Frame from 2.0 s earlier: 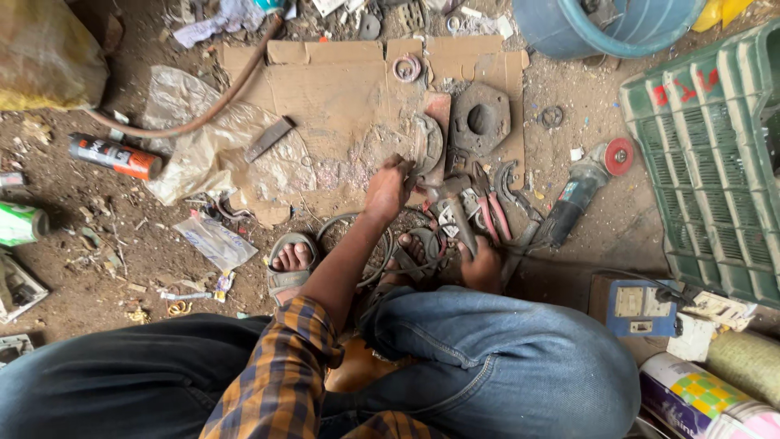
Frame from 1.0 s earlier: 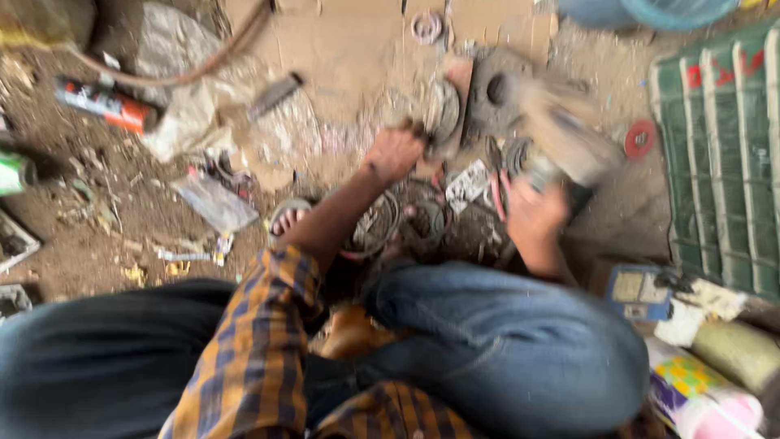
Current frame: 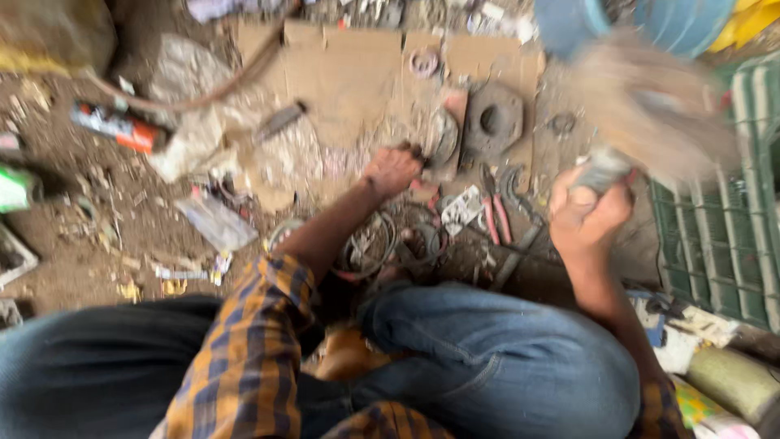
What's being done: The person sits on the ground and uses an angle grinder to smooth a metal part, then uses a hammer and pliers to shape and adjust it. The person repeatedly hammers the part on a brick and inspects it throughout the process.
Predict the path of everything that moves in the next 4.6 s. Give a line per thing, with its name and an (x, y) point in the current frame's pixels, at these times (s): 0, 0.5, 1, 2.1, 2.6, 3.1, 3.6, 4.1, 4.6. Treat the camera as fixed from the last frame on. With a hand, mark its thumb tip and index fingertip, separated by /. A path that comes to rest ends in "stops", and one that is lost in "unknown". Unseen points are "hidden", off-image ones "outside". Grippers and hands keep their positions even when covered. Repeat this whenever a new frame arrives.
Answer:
hammer: (622, 144) (587, 129) (564, 119) (611, 123) (564, 136) (512, 160) (517, 160) (503, 176) (492, 181)
curved metal brake shoe with tan lining: (444, 138) (439, 132) (439, 135) (447, 138) (447, 145) (452, 152) (454, 141) stops
left hand: (412, 173)/(413, 163) (406, 167)/(413, 158) (405, 166)/(410, 161) (411, 170)/(426, 160) (410, 175)/(416, 167) (413, 192)/(419, 181) (414, 178)/(418, 173) (418, 185)/(417, 181) (421, 184)/(418, 187)
right hand: (558, 184)/(554, 182) (555, 183)/(556, 187) (559, 182)/(563, 188) (577, 182)/(574, 180) (565, 196)/(563, 200) (525, 213)/(533, 218) (525, 213)/(531, 224) (510, 222)/(519, 229) (503, 219)/(506, 225)

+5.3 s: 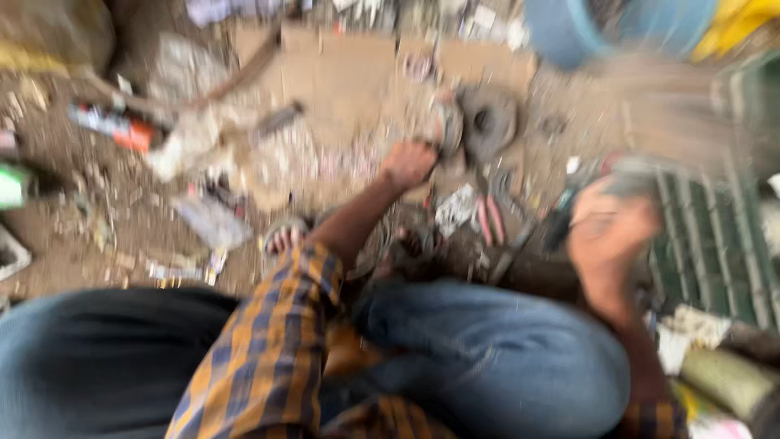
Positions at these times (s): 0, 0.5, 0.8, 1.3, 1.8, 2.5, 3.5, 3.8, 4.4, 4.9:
hammer: (652, 152) (592, 172) (480, 188) (481, 201) (474, 189) (512, 214) (475, 249) (475, 249) (469, 236) (549, 176)
curved metal brake shoe with tan lining: (447, 129) (443, 141) (446, 137) (450, 138) (444, 136) (429, 149) (466, 201) (465, 205) (434, 156) (440, 143)
left hand: (425, 164)/(424, 162) (420, 174)/(420, 172) (424, 174)/(422, 173) (428, 173)/(426, 173) (426, 172)/(424, 172) (413, 189)/(415, 179) (463, 222)/(462, 208) (461, 229)/(463, 199) (406, 181)/(410, 163) (407, 162)/(410, 149)
right hand: (553, 218)/(558, 218) (557, 218)/(559, 217) (482, 221)/(488, 233) (481, 220)/(491, 226) (474, 216)/(485, 226) (505, 243)/(506, 254) (478, 211)/(482, 188) (486, 216)/(484, 192) (476, 264)/(485, 265) (507, 198)/(514, 199)

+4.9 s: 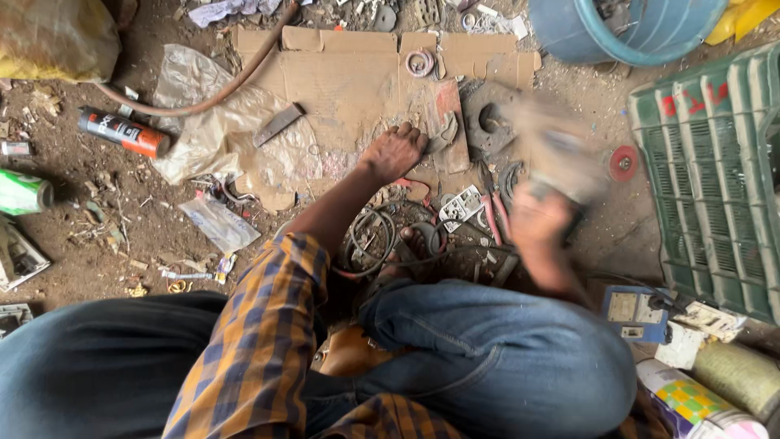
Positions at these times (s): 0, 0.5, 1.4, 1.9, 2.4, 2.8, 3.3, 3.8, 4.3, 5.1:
hammer: (555, 165) (680, 185) (519, 156) (489, 179) (454, 222) (460, 221) stops
curved metal brake shoe with tan lining: (444, 132) (441, 132) (439, 142) (435, 130) (427, 122) (418, 124) (415, 128) (433, 126) (475, 146) (483, 155)
left hand: (410, 151)/(413, 137) (419, 181)/(415, 149) (412, 164)/(414, 152) (412, 149)/(414, 134) (421, 146)/(419, 121) (411, 149)/(403, 129) (409, 148)/(403, 132) (428, 150)/(435, 141) (471, 174)/(468, 146) (473, 186)/(470, 160)
right hand: (511, 188)/(518, 188) (536, 197)/(539, 200) (514, 204)/(521, 216) (488, 216)/(489, 225) (464, 249)/(482, 247) (463, 156)/(446, 135) (502, 121)/(495, 107) (512, 51)/(551, 13) (482, 157)/(487, 149) (508, 161)/(501, 155)

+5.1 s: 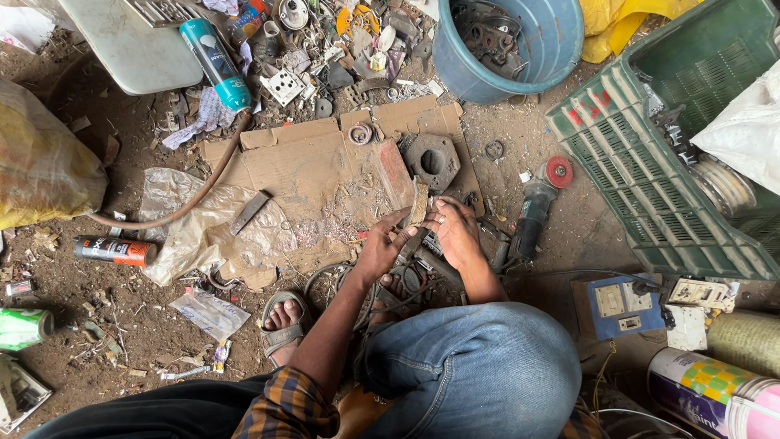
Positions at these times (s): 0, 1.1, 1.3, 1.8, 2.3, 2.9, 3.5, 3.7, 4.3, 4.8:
curved metal brake shoe with tan lining: (419, 202) (399, 217) (419, 204) (407, 228) (277, 226) (102, 224) hidden hidden hidden hidden
curved gray metal brake shoe: (461, 218) (461, 218) (461, 218) (461, 218) (461, 218) (471, 211) (478, 223) (483, 217) (417, 199) (417, 189)
left hand: (416, 231)/(411, 209) (396, 238)/(392, 216) (417, 226)/(418, 207) (396, 235)/(394, 207) (348, 194)/(347, 177) (121, 237)/(112, 212) (456, 234)/(457, 202) (474, 224)/(482, 203) (424, 222)/(421, 219) (409, 214)/(409, 196)
right hand: (443, 203)/(436, 199) (485, 199)/(481, 199) (418, 249)/(416, 240) (549, 158)/(544, 155) (554, 275)/(547, 275) (474, 232)/(474, 221) (481, 253)/(487, 239) (485, 247)/(490, 234) (450, 234)/(453, 221) (459, 280)/(468, 272)

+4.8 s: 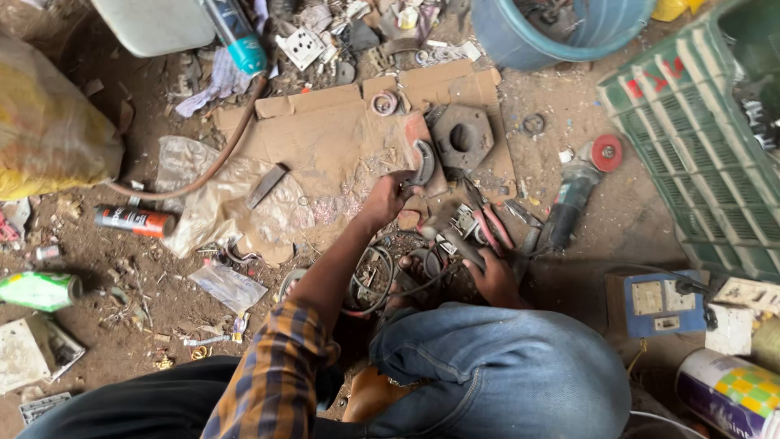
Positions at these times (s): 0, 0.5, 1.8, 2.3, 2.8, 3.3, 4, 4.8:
hammer: (456, 239) (491, 184) (465, 176) (452, 158) (460, 168) (552, 177) (465, 218) (560, 154)
curved gray metal brake shoe: (424, 163) (416, 156) (414, 175) (408, 157) (407, 159) (417, 153) (421, 184) (409, 150)
left hand: (415, 191)/(416, 170) (399, 190)/(402, 176) (394, 198)/(403, 184) (397, 174)/(396, 169) (401, 171)/(404, 166) (409, 189)/(407, 188) (409, 177)/(407, 180) (411, 166)/(409, 163)
right hand: (466, 263)/(477, 254) (490, 213)/(489, 195) (472, 186)/(485, 199) (464, 176)/(478, 190) (473, 199)/(479, 217) (494, 198)/(491, 201) (477, 241)/(476, 235) (524, 193)/(542, 193)

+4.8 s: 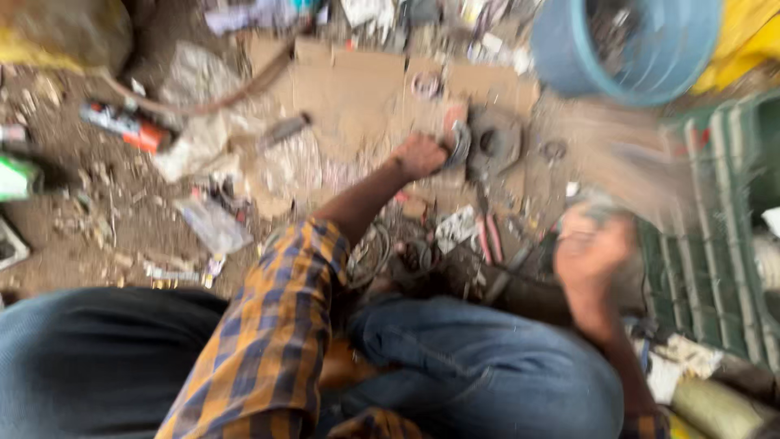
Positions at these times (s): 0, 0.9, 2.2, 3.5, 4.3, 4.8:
hammer: (615, 189) (499, 205) (604, 184) (487, 177) (506, 214) (452, 237)
curved gray metal brake shoe: (459, 144) (460, 166) (457, 156) (452, 156) (460, 151) (501, 179)
left hand: (434, 160)/(433, 157) (433, 182)/(430, 180) (422, 174)/(419, 176) (423, 167)/(422, 167) (428, 164)/(426, 162) (464, 158)/(459, 191)
right hand: (559, 216)/(572, 220) (495, 239)/(508, 250) (554, 213)/(559, 220) (487, 212)/(491, 221) (498, 246)/(494, 242) (452, 264)/(462, 264)

